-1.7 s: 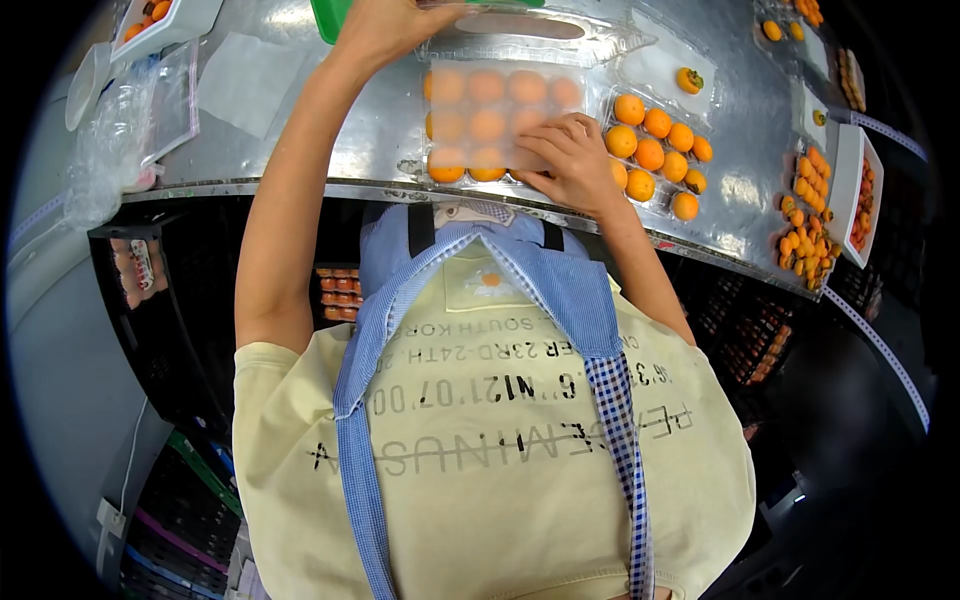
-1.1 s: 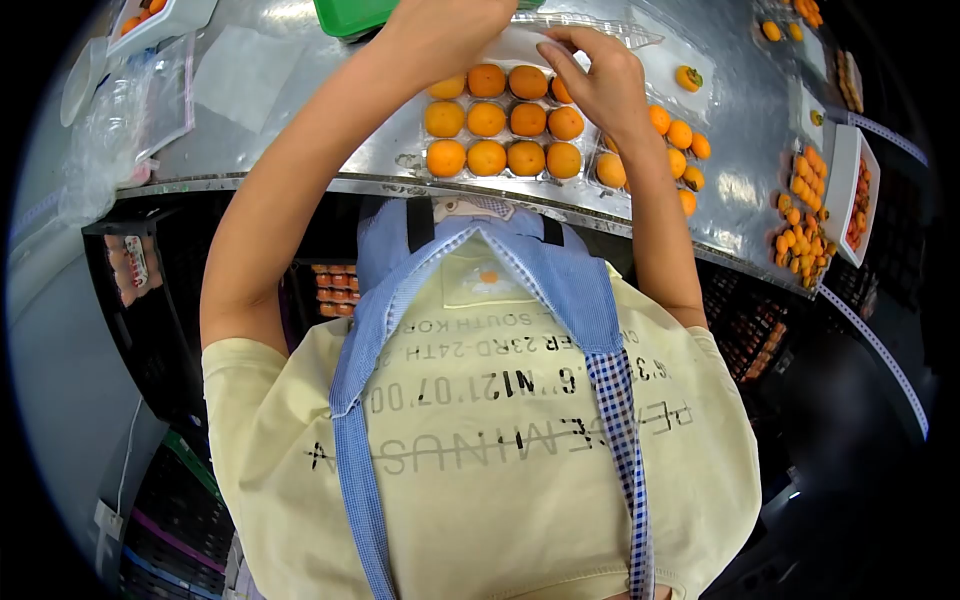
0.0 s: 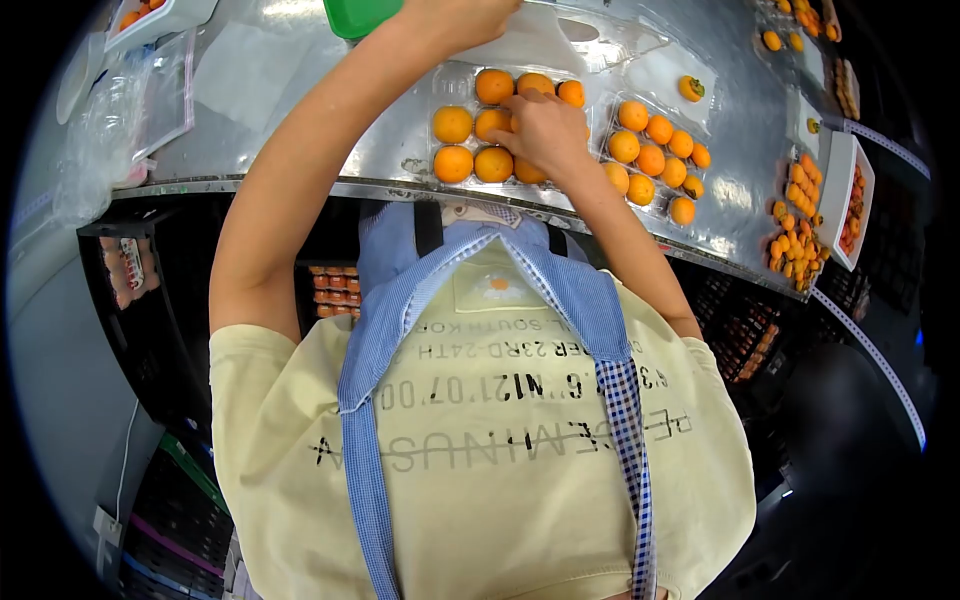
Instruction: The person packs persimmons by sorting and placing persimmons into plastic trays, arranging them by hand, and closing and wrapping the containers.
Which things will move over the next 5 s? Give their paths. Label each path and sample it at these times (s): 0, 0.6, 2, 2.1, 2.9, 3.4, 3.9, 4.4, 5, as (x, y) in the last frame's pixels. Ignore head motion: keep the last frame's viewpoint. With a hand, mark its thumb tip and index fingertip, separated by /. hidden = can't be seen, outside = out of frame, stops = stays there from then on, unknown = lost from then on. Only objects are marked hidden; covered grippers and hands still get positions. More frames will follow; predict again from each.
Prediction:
translucent white foam sheet: (533, 40) (534, 39) (529, 53) (529, 52) (514, 131) (514, 131) (514, 131) (514, 131) (534, 139)
left hand: (501, 3)/(490, 7) (489, 7)/(486, 8) (494, 15)/(490, 14) (495, 15)/(490, 15) (478, 149)/(513, 116) (496, 191)/(513, 142) (452, 165)/(422, 140) (496, 163)/(492, 105) (497, 138)/(494, 92)
right hand: (494, 134)/(513, 115) (468, 113)/(488, 91) (507, 143)/(485, 115) (505, 144)/(485, 116) (577, 170)/(572, 165) (616, 155)/(609, 159) (589, 184)/(583, 176) (635, 173)/(617, 161) (582, 117)/(591, 117)

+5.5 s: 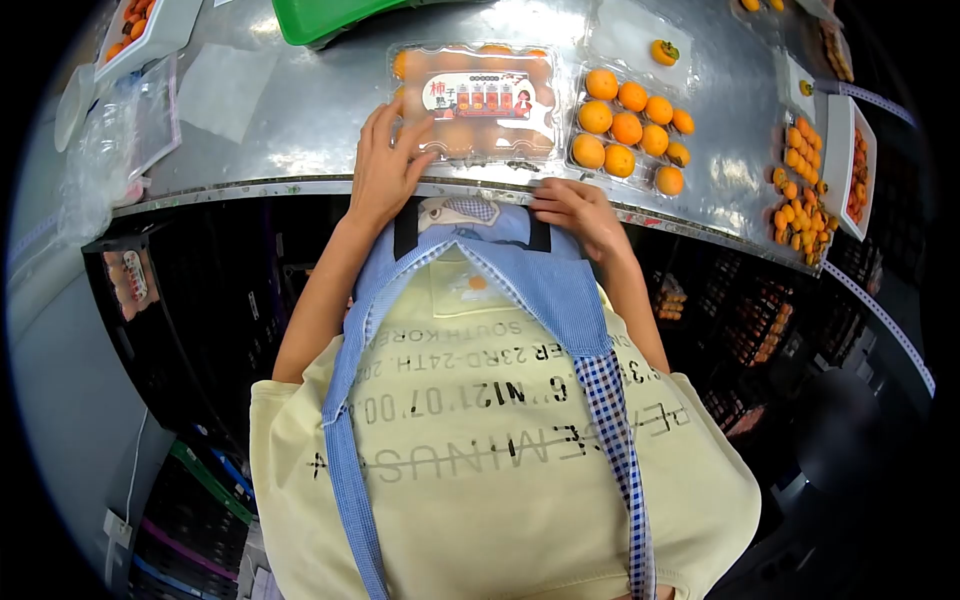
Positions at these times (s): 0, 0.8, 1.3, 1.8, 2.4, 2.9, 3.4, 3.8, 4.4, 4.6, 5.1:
clear clamshell box with printed label: (477, 103) (470, 94) (472, 84) (463, 92) (462, 108) (306, 124) (104, 348) (146, 288) (139, 281) (135, 288) (132, 286)
translucent white foam sheet: (480, 106) (480, 106) (480, 106) (480, 106) (448, 110) (115, 353) (79, 382) (109, 315) hidden hidden hidden
left hand: (435, 159)/(430, 118) (450, 148)/(458, 149) (436, 135)/(439, 137) (382, 101)/(384, 106) (378, 128)/(380, 138) (199, 292)/(195, 228) (114, 372)/(102, 370) (137, 315)/(126, 302) (131, 292)/(110, 292) (123, 294)/(103, 303) (139, 188)/(111, 188)
right hand: (557, 185)/(549, 182) (519, 151)/(512, 153) (520, 133)/(515, 131) (558, 107)/(557, 106) (535, 126)/(539, 137) (424, 149)/(417, 125) (187, 238)/(178, 228) (192, 194)/(193, 192) (191, 193)/(195, 193) (203, 183)/(204, 179) (531, 114)/(527, 100)

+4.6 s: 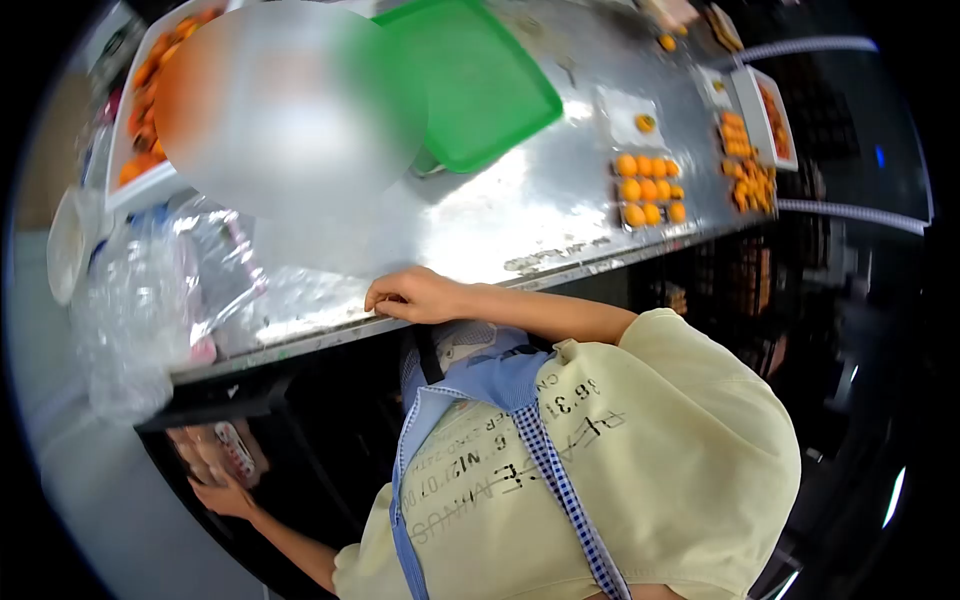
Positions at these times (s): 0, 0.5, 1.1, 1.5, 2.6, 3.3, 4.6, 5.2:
clear clamshell box with printed label: (222, 454) (246, 450) (246, 450) (246, 450) hidden hidden hidden hidden
clear clamshell tray of persimmons: (650, 189) (650, 189) (658, 191) (686, 192) stops
small persimmon with dark calyx: (677, 192) (677, 192) (677, 192) (677, 192) (741, 186) (735, 198) hidden (741, 192)
orange persimmon: (658, 167) (658, 167) (658, 167) (658, 167) (658, 167) (658, 167) (699, 176) (726, 175)
left hand: (214, 463)/(188, 478) (441, 301)/(418, 300) (647, 156)/(627, 158) (678, 160)/(661, 162) (676, 188)/(670, 185) (736, 199)/(733, 189) (700, 200)/(693, 194) (701, 198)/(696, 193)
right hand: (383, 309)/(374, 306) (629, 203)/(624, 195) (688, 187)/(678, 186) (716, 187)/(704, 185) (749, 185)/(736, 176) (739, 210)/(729, 190) (704, 183)/(704, 169) (733, 169)/(719, 169)

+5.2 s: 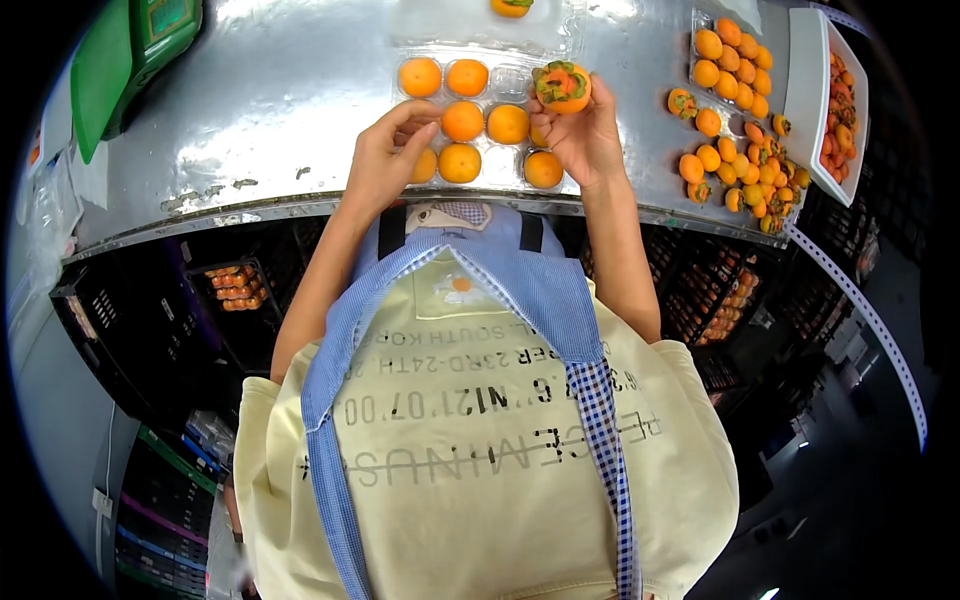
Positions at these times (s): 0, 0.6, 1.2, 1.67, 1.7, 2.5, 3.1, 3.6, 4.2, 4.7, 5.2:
orange persimmon: (562, 87) (509, 80) stops
orange persimmon: (420, 76) (422, 77) (376, 92) (413, 116) (410, 116) (420, 123) (411, 125) (412, 133) (379, 117) (378, 114) (395, 122)
orange persimmon: (466, 76) (466, 76) (496, 63) (462, 103) (461, 105) (470, 116) (468, 114) (472, 137) (473, 76) (464, 80) (462, 78)
left hand: (434, 128)/(438, 114) (424, 88)/(436, 57) (348, 62)/(386, 62) (461, 134)/(465, 77) (459, 135)/(465, 80) (456, 123)/(459, 100) (443, 127)/(454, 97) (445, 128)/(458, 112) (348, 103)/(389, 86) (336, 104)/(394, 79) (361, 132)/(402, 80)
right hand: (593, 76)/(549, 70) (485, 88)/(497, 62) (520, 51)/(482, 51) (471, 111)/(459, 81) (466, 119)/(458, 82) (502, 98)/(458, 108) (465, 145)/(480, 94) (487, 146)/(471, 110) (470, 98)/(471, 62) (459, 90)/(455, 65) (447, 105)/(440, 89)

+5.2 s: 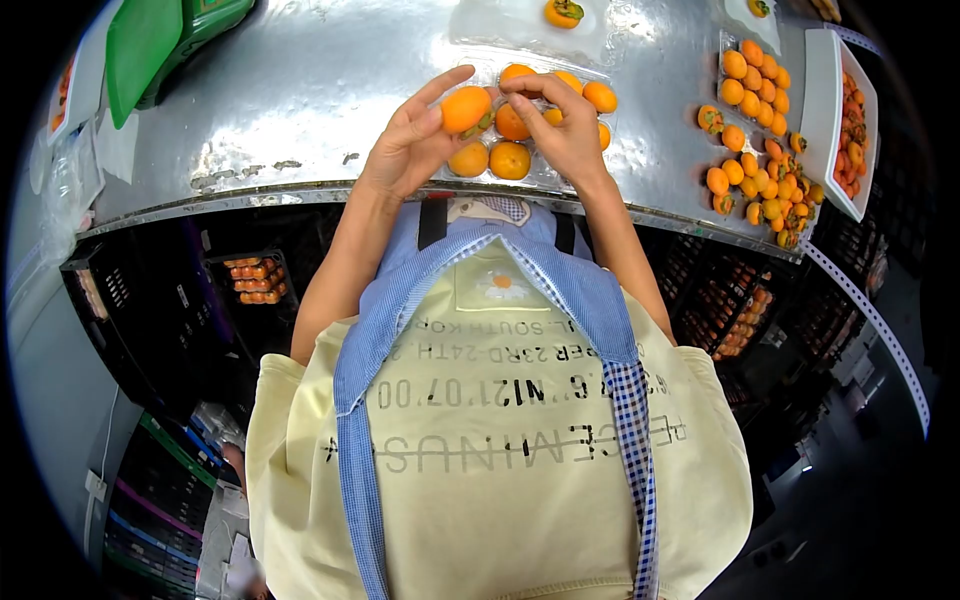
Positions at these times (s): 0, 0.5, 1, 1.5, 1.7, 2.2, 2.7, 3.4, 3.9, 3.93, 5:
orange persimmon: (465, 109) (480, 112) (477, 74) stops
yellow-orange persimmon: (474, 115) (474, 115) (474, 115) (474, 115) (474, 114) (474, 115) (453, 110) (465, 131) (463, 125) (462, 124) (477, 118)
deep orange persimmon: (513, 122) (513, 122) (513, 122) (513, 122) (514, 121) (517, 123) (532, 114) (547, 121) (542, 126) (540, 126) (515, 121)
left hand: (442, 110)/(472, 72) (486, 135)/(481, 85) (438, 116)/(433, 92) (483, 132)/(467, 101) (481, 130)/(467, 102) (475, 131)/(464, 94) (419, 93)/(474, 72) (442, 103)/(492, 107) (440, 99)/(488, 97) (439, 99)/(485, 93) (477, 139)/(485, 98)
right hand: (515, 99)/(509, 84) (471, 131)/(491, 94) (474, 91)/(479, 55) (509, 117)/(519, 88) (512, 136)/(525, 111) (522, 139)/(526, 106) (568, 110)/(527, 82) (577, 105)/(524, 97) (571, 105)/(516, 105) (571, 105)/(516, 104) (515, 138)/(521, 106)

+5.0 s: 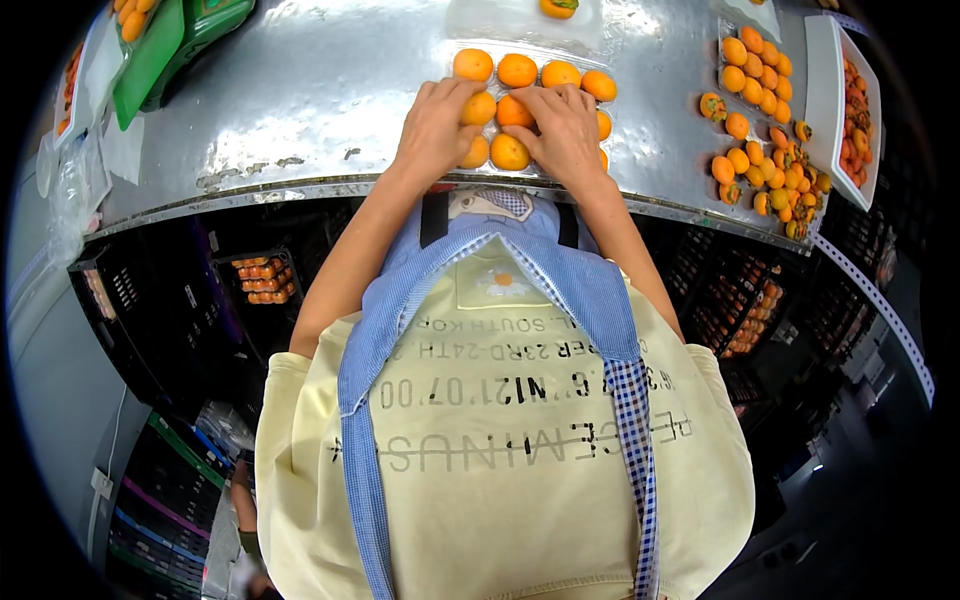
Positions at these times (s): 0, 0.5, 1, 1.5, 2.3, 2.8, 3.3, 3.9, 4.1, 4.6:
small persimmon with dark calyx: (598, 124) hidden hidden hidden hidden (596, 125) (613, 126) (629, 136) (628, 128) (628, 127)
yellow-orange persimmon: hidden (559, 115) (569, 107) (602, 137) (558, 117) stops
left hand: (476, 129)/(482, 88) (471, 117)/(467, 86) (487, 131)/(493, 110) (512, 150)/(521, 135) (495, 143)/(503, 128) (480, 164)/(473, 128) (480, 170)/(468, 131) stops
right hand: (513, 127)/(518, 94) (544, 122)/(552, 88) (573, 126)/(575, 96) (635, 133)/(586, 115) (560, 136)/(570, 100) (586, 136)/(612, 116) (616, 130)/(620, 111) (662, 131)/(622, 113) (660, 131)/(618, 111) (636, 133)/(633, 115)

